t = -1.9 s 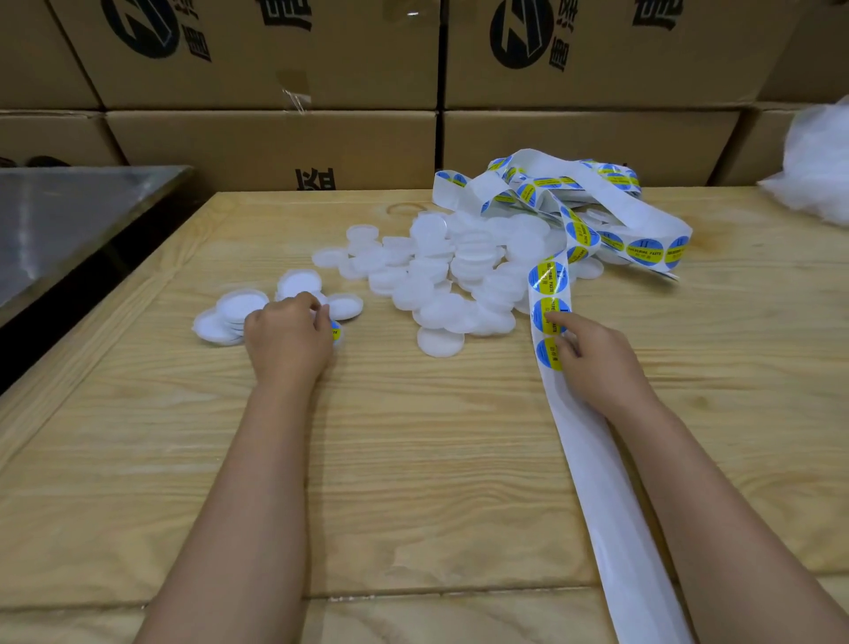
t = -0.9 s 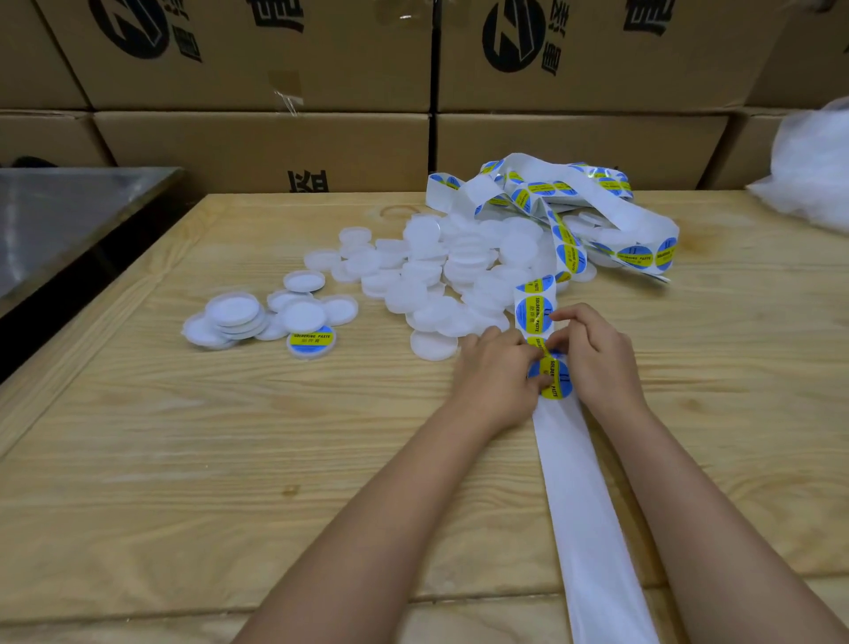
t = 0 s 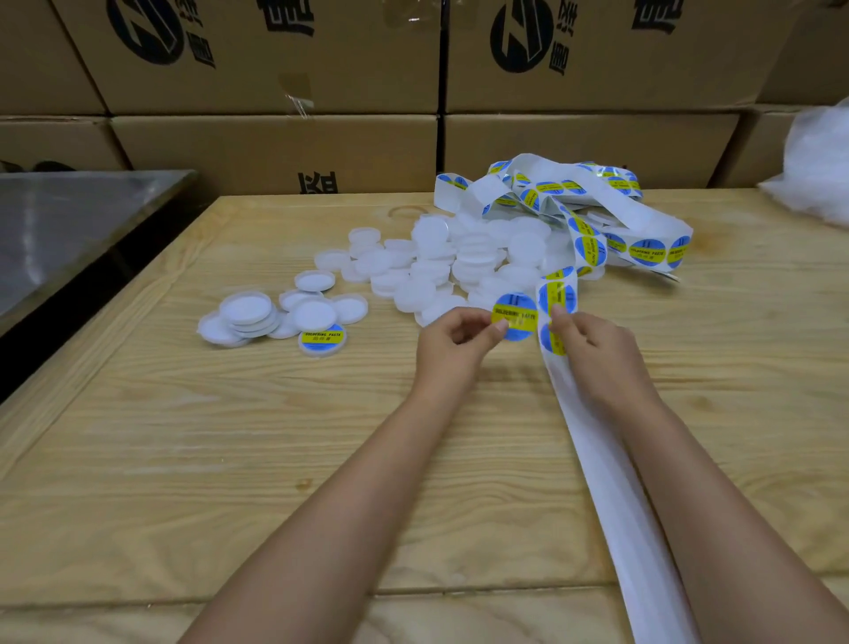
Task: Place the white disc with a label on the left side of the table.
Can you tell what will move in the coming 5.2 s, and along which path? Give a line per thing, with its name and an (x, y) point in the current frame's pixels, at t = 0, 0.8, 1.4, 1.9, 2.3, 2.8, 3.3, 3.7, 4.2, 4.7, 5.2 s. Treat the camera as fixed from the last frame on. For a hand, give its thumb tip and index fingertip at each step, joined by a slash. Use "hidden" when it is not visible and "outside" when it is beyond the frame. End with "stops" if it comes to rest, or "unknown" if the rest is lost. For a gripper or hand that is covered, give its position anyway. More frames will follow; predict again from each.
white plastic disc: hidden (447, 342) (476, 346) (486, 341) (489, 334) (490, 337) (490, 340) (492, 341) (491, 332) (502, 343) (484, 325)
round blue and yellow label: (515, 316) (537, 297) (504, 282) (520, 291) (531, 265) (491, 333) (490, 338) (492, 339) (490, 330) (502, 343) (484, 324)
left hand: (505, 325)/(497, 323) (448, 352)/(446, 353) (456, 316)/(474, 326) (461, 314)/(474, 339) (465, 323)/(480, 328) (467, 321)/(485, 330) (470, 326)/(484, 336) (475, 328)/(483, 339) (470, 323)/(480, 330) (483, 326)/(499, 339) (455, 307)/(477, 319)
right hand: (557, 302)/(549, 341) (554, 304)/(551, 306) (495, 338)/(509, 296) (501, 340)/(518, 299) (521, 306)/(536, 283) (504, 323)/(506, 338) (502, 328)/(503, 341) (500, 331)/(508, 341) (499, 320)/(535, 293) (498, 314)/(523, 338) (481, 329)/(505, 315)

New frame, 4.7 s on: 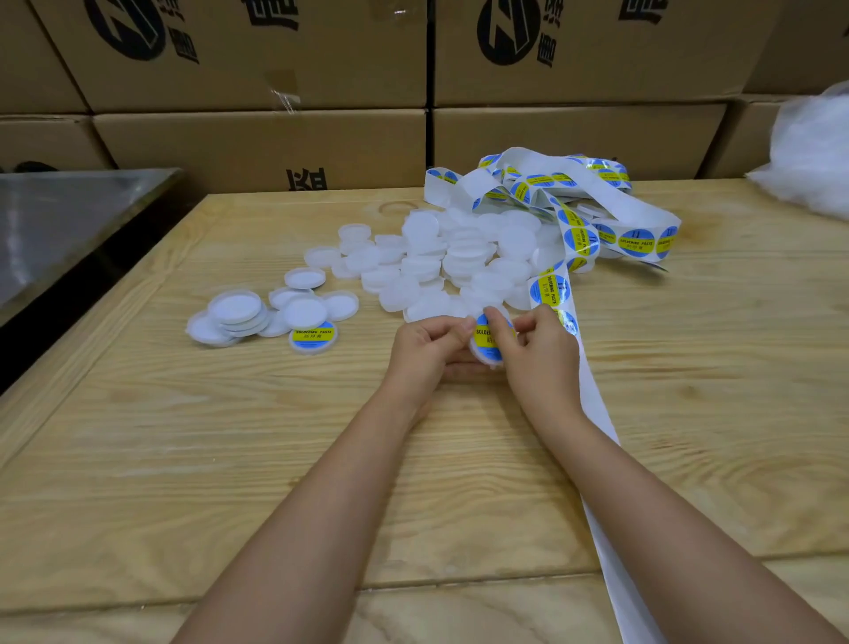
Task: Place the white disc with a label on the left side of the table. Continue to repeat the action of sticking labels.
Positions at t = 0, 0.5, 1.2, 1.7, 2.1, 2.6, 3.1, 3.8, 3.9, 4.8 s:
long strip of blue and yellow labels: (550, 288) (550, 288) (548, 288) (549, 293) (553, 295) (554, 302) (543, 306) (539, 306) (541, 306) (549, 296)
white plastic disc: (492, 337) (473, 319) (423, 296) (298, 303) (295, 305) stops
round blue and yellow label: (492, 337) (474, 318) (423, 296) hidden hidden hidden hidden hidden hidden hidden
round blue and yellow label: hidden hidden (545, 330) (551, 333) (553, 351) (562, 370) (567, 372) (571, 376) (567, 375) (505, 306)
round blue and yellow label: hidden hidden hidden (550, 297) (551, 316) (550, 334) (548, 335) (545, 336) (547, 337) hidden
left hand: (473, 320)/(489, 333) (445, 302)/(467, 313) (408, 288)/(420, 295) (301, 318)/(297, 319) (339, 299)/(339, 293) (552, 358)/(549, 336) (544, 360)/(548, 344) (544, 355)/(551, 347) (548, 354)/(548, 350) (486, 324)/(484, 312)
right hand: (488, 308)/(513, 331) (471, 324)/(495, 309) (553, 290)/(552, 280) (559, 326)/(548, 317) (558, 338)/(561, 331) (584, 343)/(564, 339) (576, 334)/(555, 329) (575, 289)/(549, 331) (582, 285)/(549, 336) (521, 308)/(520, 315)

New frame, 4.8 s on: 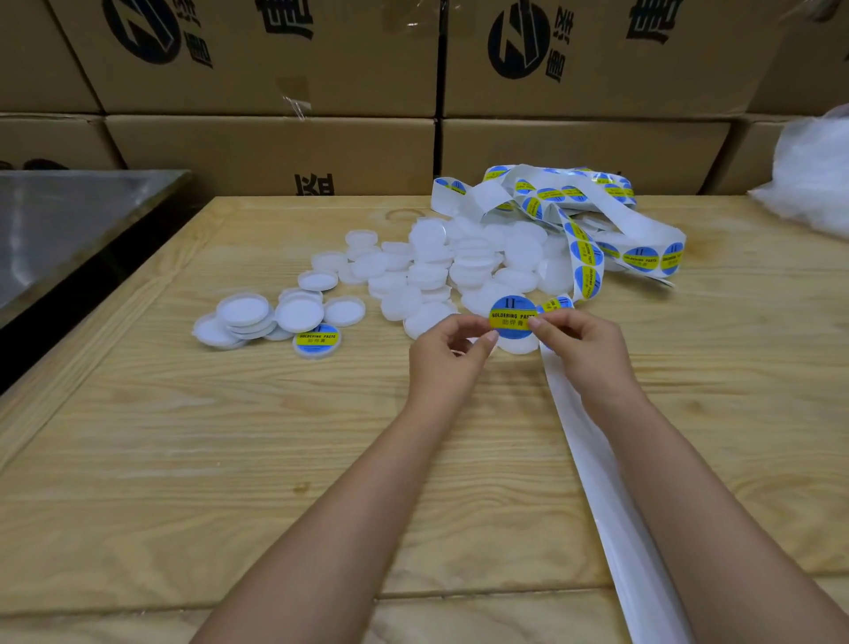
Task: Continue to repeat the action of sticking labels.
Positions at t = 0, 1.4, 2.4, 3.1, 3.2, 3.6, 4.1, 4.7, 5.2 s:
white plastic disc: hidden (513, 339) (507, 330) (506, 334) (505, 334) (506, 330) (520, 338) (506, 323) (497, 326)
round blue and yellow label: (513, 316) (545, 269) (507, 325) (506, 333) (504, 333) (506, 328) (521, 336) (506, 323) (496, 326)
left hand: (494, 333)/(492, 321) (491, 340)/(500, 334) (486, 336)/(485, 331) (494, 341)/(491, 337) (495, 341)/(490, 336) (495, 337)/(495, 338) (505, 346)/(500, 342) (481, 327)/(488, 321) (472, 326)/(480, 324)
right hand: (529, 318)/(528, 325) (531, 316)/(549, 282) (520, 317)/(517, 332) (520, 323)/(524, 340) (519, 325)/(524, 339) (521, 316)/(540, 287) (501, 320)/(535, 331) (524, 311)/(532, 325) (545, 296)/(549, 309)

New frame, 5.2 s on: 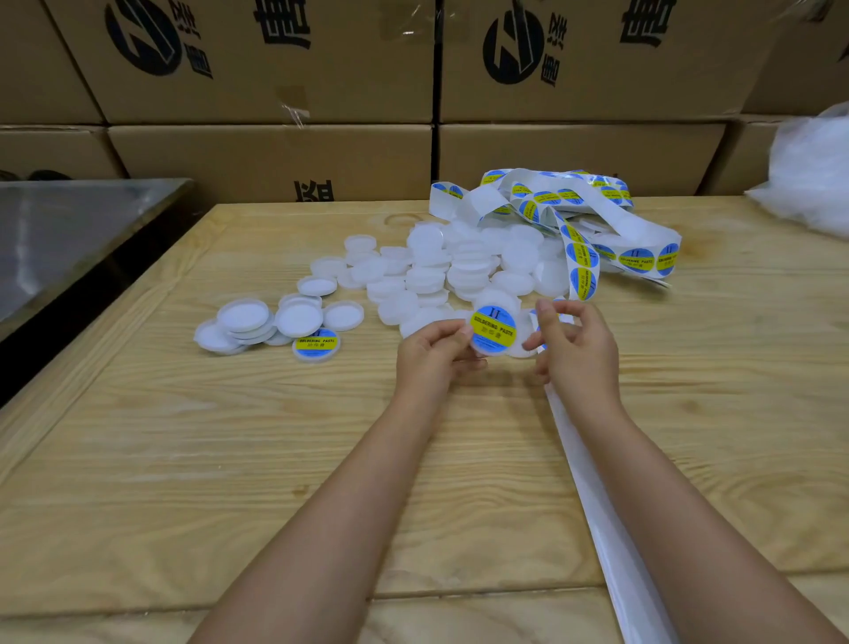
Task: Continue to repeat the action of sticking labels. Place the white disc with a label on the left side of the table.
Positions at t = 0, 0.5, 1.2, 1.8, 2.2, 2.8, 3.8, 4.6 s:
long strip of blue and yellow labels: (557, 313) (551, 315) (549, 322) (551, 332) (549, 336) (550, 335) (552, 337) (540, 342)
white plastic disc: (492, 329) (429, 339) (349, 351) stops
white plastic disc: (523, 337) (523, 337) (523, 337) (523, 337) (523, 337) (523, 337) (523, 337) (506, 352)
round blue and yellow label: hidden (552, 337) (549, 358) (556, 376) (559, 379) (548, 368) (510, 310) (548, 294)
left hand: (468, 329)/(476, 327) (329, 330)/(334, 317) (438, 332)/(446, 320) (566, 373)/(551, 356) (555, 373)/(548, 359) (535, 369)/(544, 350) (493, 319)/(491, 317) (506, 363)/(501, 356)
right hand: (539, 299)/(544, 312) (573, 335)/(558, 309) (569, 346)/(551, 326) (577, 342)/(554, 332) (578, 347)/(551, 340) (583, 335)/(551, 327) (576, 319)/(560, 320) (566, 299)/(566, 301)

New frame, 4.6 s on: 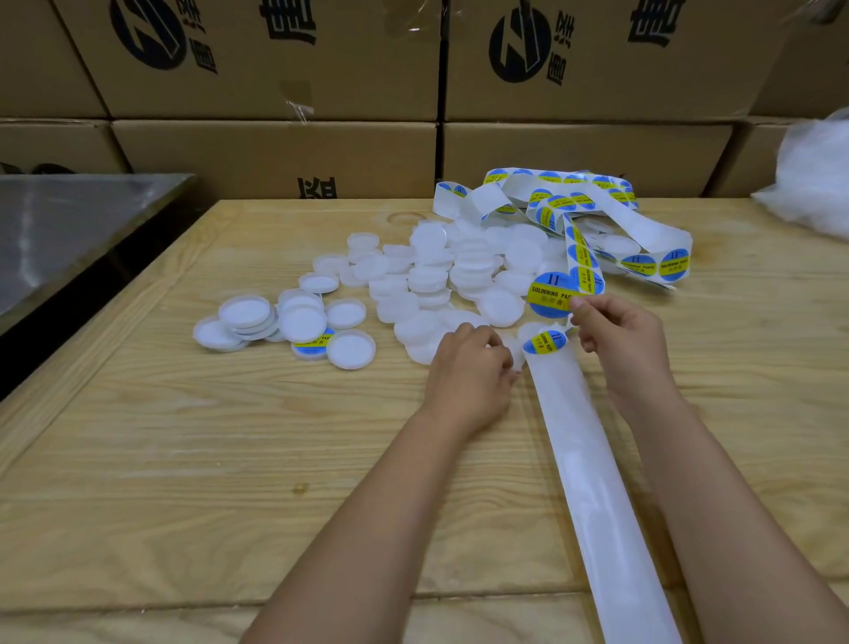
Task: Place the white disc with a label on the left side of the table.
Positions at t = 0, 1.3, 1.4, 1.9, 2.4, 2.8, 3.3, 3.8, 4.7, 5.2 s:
white plastic disc: (509, 352) (508, 319) (509, 320) (515, 326) (513, 326) (512, 323) (519, 322) (530, 323) (522, 327) (307, 309)
round blue and yellow label: (552, 295) (537, 297) (526, 310) (517, 324) (515, 323) (512, 322) (519, 321) (530, 323) (523, 327) hidden
left hand: (509, 364)/(504, 356) (485, 324)/(501, 323) (487, 324)/(505, 322) (496, 325)/(515, 327) (497, 328)/(515, 331) (497, 333)/(514, 332) (503, 334)/(520, 331) (504, 328)/(520, 332) (493, 325)/(516, 332) (294, 305)/(301, 313)
right hand: (570, 300)/(570, 302) (554, 295)/(548, 302) (541, 306)/(535, 316) (533, 313)/(533, 329) (531, 312)/(534, 332) (528, 315)/(536, 322) (542, 308)/(539, 313) (514, 309)/(551, 319) (551, 299)/(556, 336) (603, 326)/(589, 327)

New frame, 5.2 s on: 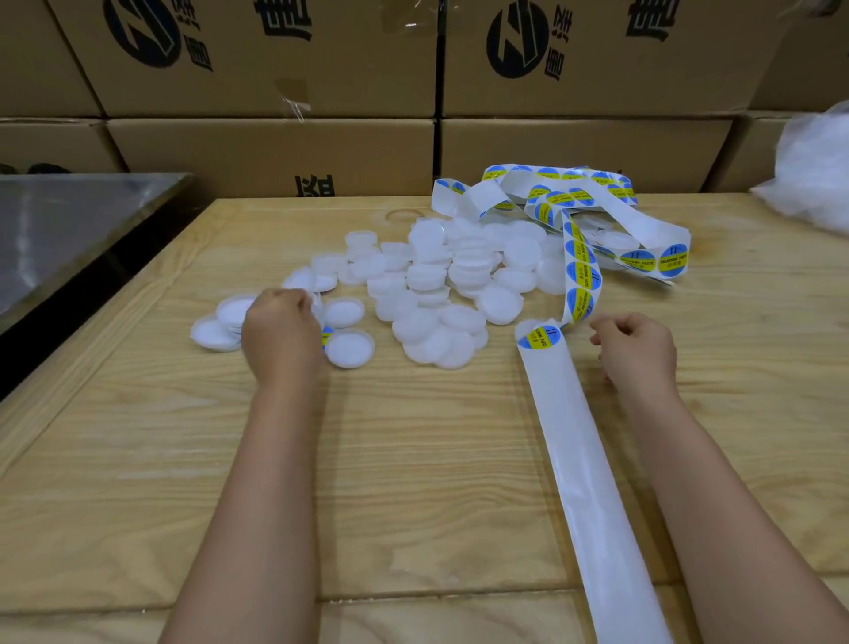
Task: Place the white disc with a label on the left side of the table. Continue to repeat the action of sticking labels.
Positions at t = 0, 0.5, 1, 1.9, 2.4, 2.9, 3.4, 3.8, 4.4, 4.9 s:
long strip of blue and yellow labels: (550, 331) (550, 331) (552, 333) (571, 319) (554, 322) (557, 326) (572, 325) (590, 292) stops
white plastic disc: (305, 308) (292, 326) stops
round blue and yellow label: (539, 337) (539, 337) (549, 344) (570, 356) (551, 368) (553, 372) (515, 318) (515, 320) (544, 296) (558, 294)
white plastic disc: hidden hidden hidden (537, 336) (537, 336) (537, 336) (537, 336) (537, 336) (537, 336) (521, 360)
left hand: (292, 304)/(299, 312) (478, 299)/(454, 272) (557, 373)/(545, 319) (516, 339)/(523, 324) (551, 359)/(544, 322) (550, 356)/(543, 350) (497, 320)/(492, 322) (497, 321)/(492, 323) (482, 332)/(491, 308) (533, 369)/(510, 352)
right hand: (602, 323)/(588, 324) (581, 326)/(600, 309) (591, 321)/(599, 308) (572, 314)/(574, 326) (558, 317)/(548, 336) (565, 323)/(560, 341) (585, 327)/(603, 326) (532, 315)/(532, 314) (566, 298)/(561, 303) (577, 296)/(574, 305)

